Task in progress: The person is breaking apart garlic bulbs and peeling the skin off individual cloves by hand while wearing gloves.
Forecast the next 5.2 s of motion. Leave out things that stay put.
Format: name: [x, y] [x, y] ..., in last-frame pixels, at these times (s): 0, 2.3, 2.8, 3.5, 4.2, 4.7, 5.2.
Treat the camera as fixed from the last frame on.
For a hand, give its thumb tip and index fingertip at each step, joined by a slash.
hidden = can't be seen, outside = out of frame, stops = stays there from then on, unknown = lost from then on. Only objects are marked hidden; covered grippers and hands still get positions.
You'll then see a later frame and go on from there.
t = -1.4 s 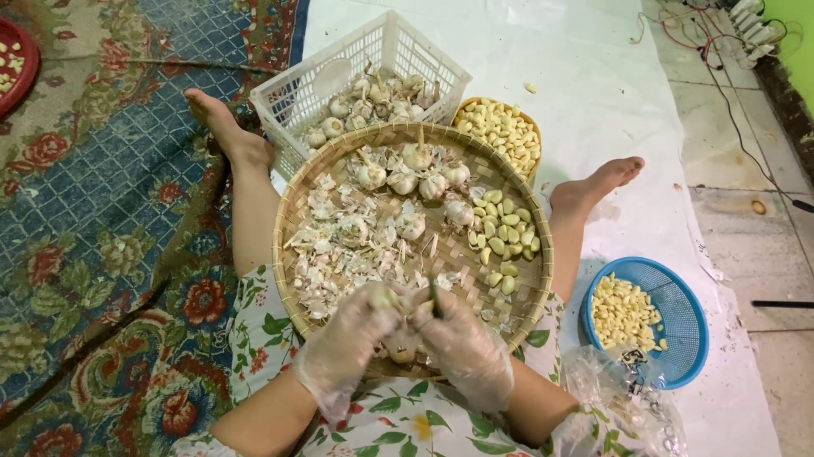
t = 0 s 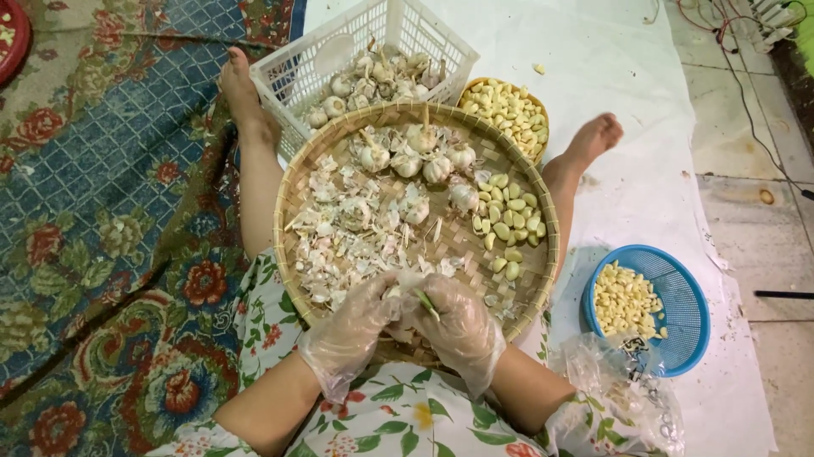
small green-handled knife: [427, 305] [418, 284] [437, 279] [461, 279] [484, 278] [459, 286] [429, 301]
garlic bulb with stem: [398, 300] [384, 281] [398, 286] [386, 279] hidden hidden hidden
left hand: [404, 308]/[416, 285] [377, 286]/[391, 268] [401, 303]/[402, 261] [395, 289]/[399, 263] [390, 292]/[388, 284] [390, 292]/[403, 266] [411, 319]/[410, 285]
right hand: [414, 299]/[407, 303] [402, 303]/[395, 287] [419, 307]/[414, 265] [460, 280]/[453, 245] [453, 287]/[450, 284] [437, 302]/[432, 282] [406, 315]/[410, 292]

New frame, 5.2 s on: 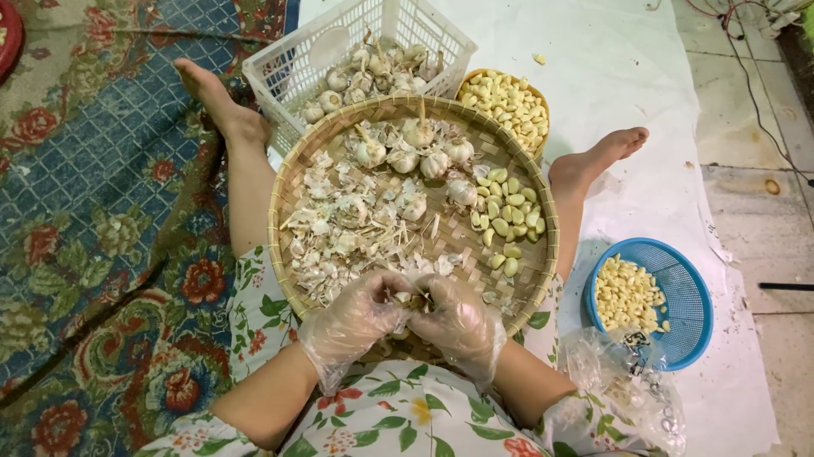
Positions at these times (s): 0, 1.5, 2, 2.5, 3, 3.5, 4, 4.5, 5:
small green-handled knife: [425, 301] [393, 294] [394, 299] [406, 292] [397, 303] [408, 284] [398, 301] hidden hidden
garlic clove: [402, 297] [381, 291] [383, 296] [399, 298] [385, 296] [399, 297] [386, 291] [388, 288] [394, 294]
left hand: [408, 319]/[406, 285] [378, 308]/[391, 274] [383, 317]/[400, 284] [398, 301]/[417, 297] [387, 305]/[403, 276] [391, 284]/[408, 284] [386, 290]/[401, 274] [383, 282]/[406, 271] [388, 297]/[407, 292]
right hand: [402, 315]/[406, 291] [407, 318]/[390, 276] [410, 320]/[399, 288] [417, 307]/[409, 297] [413, 325]/[398, 285] [426, 302]/[404, 282] [411, 325]/[402, 289] [428, 305]/[396, 298] [423, 317]/[398, 298]

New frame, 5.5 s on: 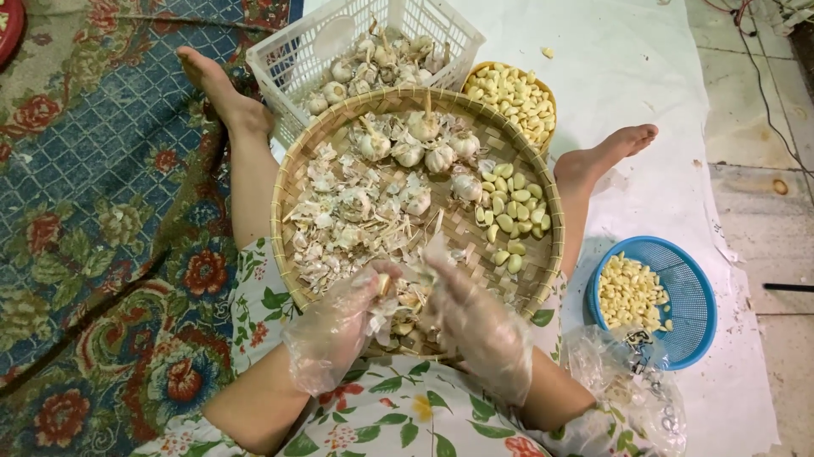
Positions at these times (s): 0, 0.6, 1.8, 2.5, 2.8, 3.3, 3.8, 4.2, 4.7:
small green-handled knife: hidden [396, 307] hidden [405, 284] [415, 271] [399, 292] [407, 283] [404, 288] [415, 290]
left hand: [377, 278]/[395, 273] [374, 290]/[400, 290] [398, 284]/[411, 264] [400, 309]/[409, 289] [396, 297]/[405, 282] [379, 293]/[390, 261] [383, 291]/[392, 262] [389, 292]/[394, 259] [385, 301]/[400, 277]
right hand: [431, 294]/[413, 255] [416, 321]/[394, 285] [435, 305]/[425, 277] [422, 309]/[404, 283] [425, 291]/[417, 260] [417, 319]/[390, 275] [416, 310]/[398, 275] [413, 314]/[393, 278] [420, 306]/[397, 276]

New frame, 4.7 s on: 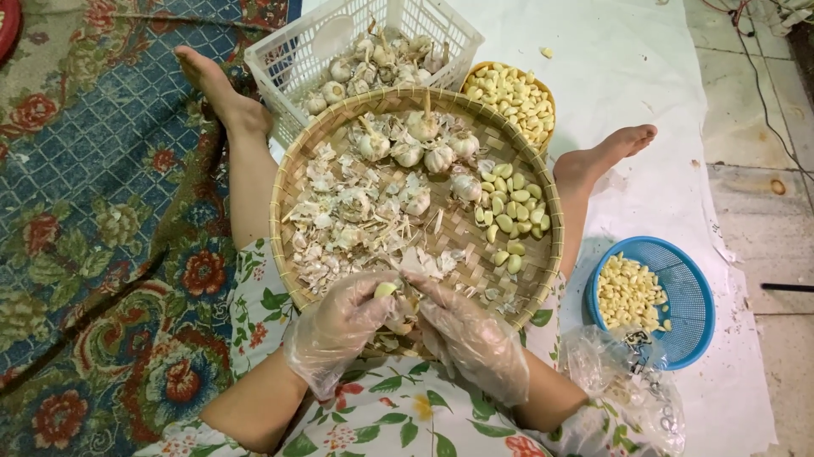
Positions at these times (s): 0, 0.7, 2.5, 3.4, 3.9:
small green-handled knife: [417, 293] [429, 295] hidden [390, 297] [390, 297]
garlic clove: [385, 291] [361, 278] hidden hidden hidden
left hand: [387, 303]/[401, 280] [354, 272]/[393, 262] [412, 292]/[415, 284] [383, 297]/[392, 270] [391, 296]/[403, 276]
right hand: [421, 309]/[398, 279] [437, 306]/[435, 270] [437, 250]/[442, 243] [412, 320]/[396, 279] [407, 321]/[397, 287]

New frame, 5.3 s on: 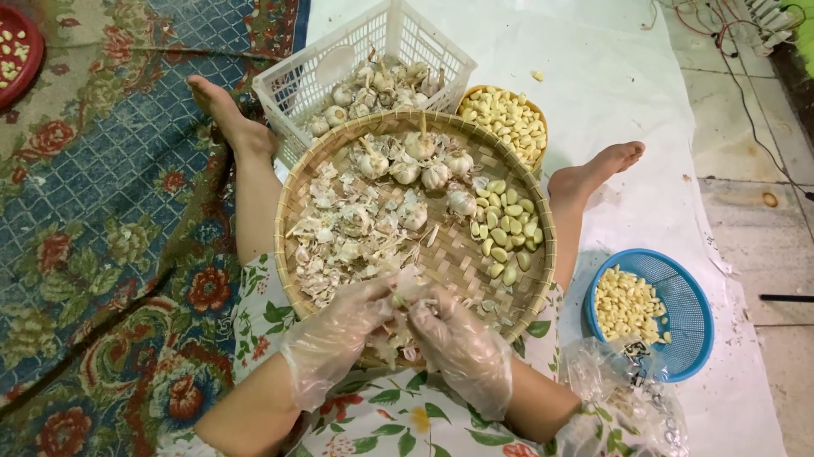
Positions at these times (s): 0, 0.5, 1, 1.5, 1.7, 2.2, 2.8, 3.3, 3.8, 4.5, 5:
small green-handled knife: [426, 306] [436, 289] [393, 322] [395, 311] [395, 310] [400, 302] [402, 298] [400, 309] [402, 301] [402, 310] hidden
garlic clove: [397, 300] [381, 302] [375, 296] [382, 290] [382, 290] [386, 292] [394, 306] [386, 289] [385, 297] stops
left hand: [398, 306]/[407, 280] [386, 306]/[401, 292] [374, 294]/[379, 278] [378, 293]/[392, 278] [379, 290]/[393, 278] [383, 293]/[394, 273] [387, 311]/[398, 293] [380, 302]/[380, 281] [377, 305]/[385, 286] [387, 307]/[394, 282] [387, 309]/[395, 280]
right hand: [414, 312]/[405, 320] [437, 289]/[431, 290] [412, 345]/[388, 305] [415, 340]/[387, 297] [416, 342]/[386, 299] [416, 332]/[395, 300] [415, 323]/[397, 292] [415, 332]/[392, 288] [413, 325]/[393, 292] [416, 326]/[389, 301] [428, 307]/[409, 272]

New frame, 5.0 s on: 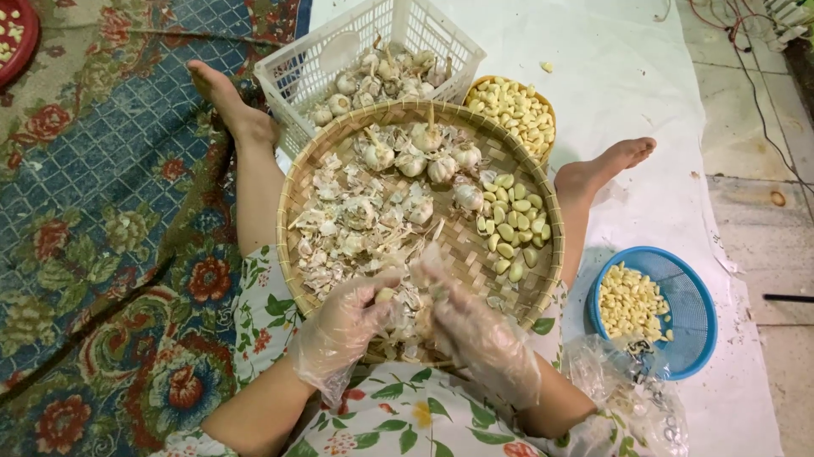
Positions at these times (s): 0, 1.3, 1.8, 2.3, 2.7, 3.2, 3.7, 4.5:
small green-handled knife: hidden [447, 303] [431, 317] [526, 229] [473, 260] [404, 301] [491, 266] hidden
left hand: [391, 307]/[400, 278] [382, 297]/[401, 297] [409, 333]/[415, 336] [354, 285]/[373, 288] [367, 290]/[379, 285] [361, 299]/[389, 294] [381, 296]/[389, 280] [369, 293]/[377, 249]
right hand: [432, 306]/[413, 270] [428, 313]/[420, 285] [427, 335]/[417, 322] [526, 245]/[531, 232] [510, 260]/[512, 242] [411, 321]/[397, 296] [474, 268]/[457, 255] [441, 290]/[442, 282]

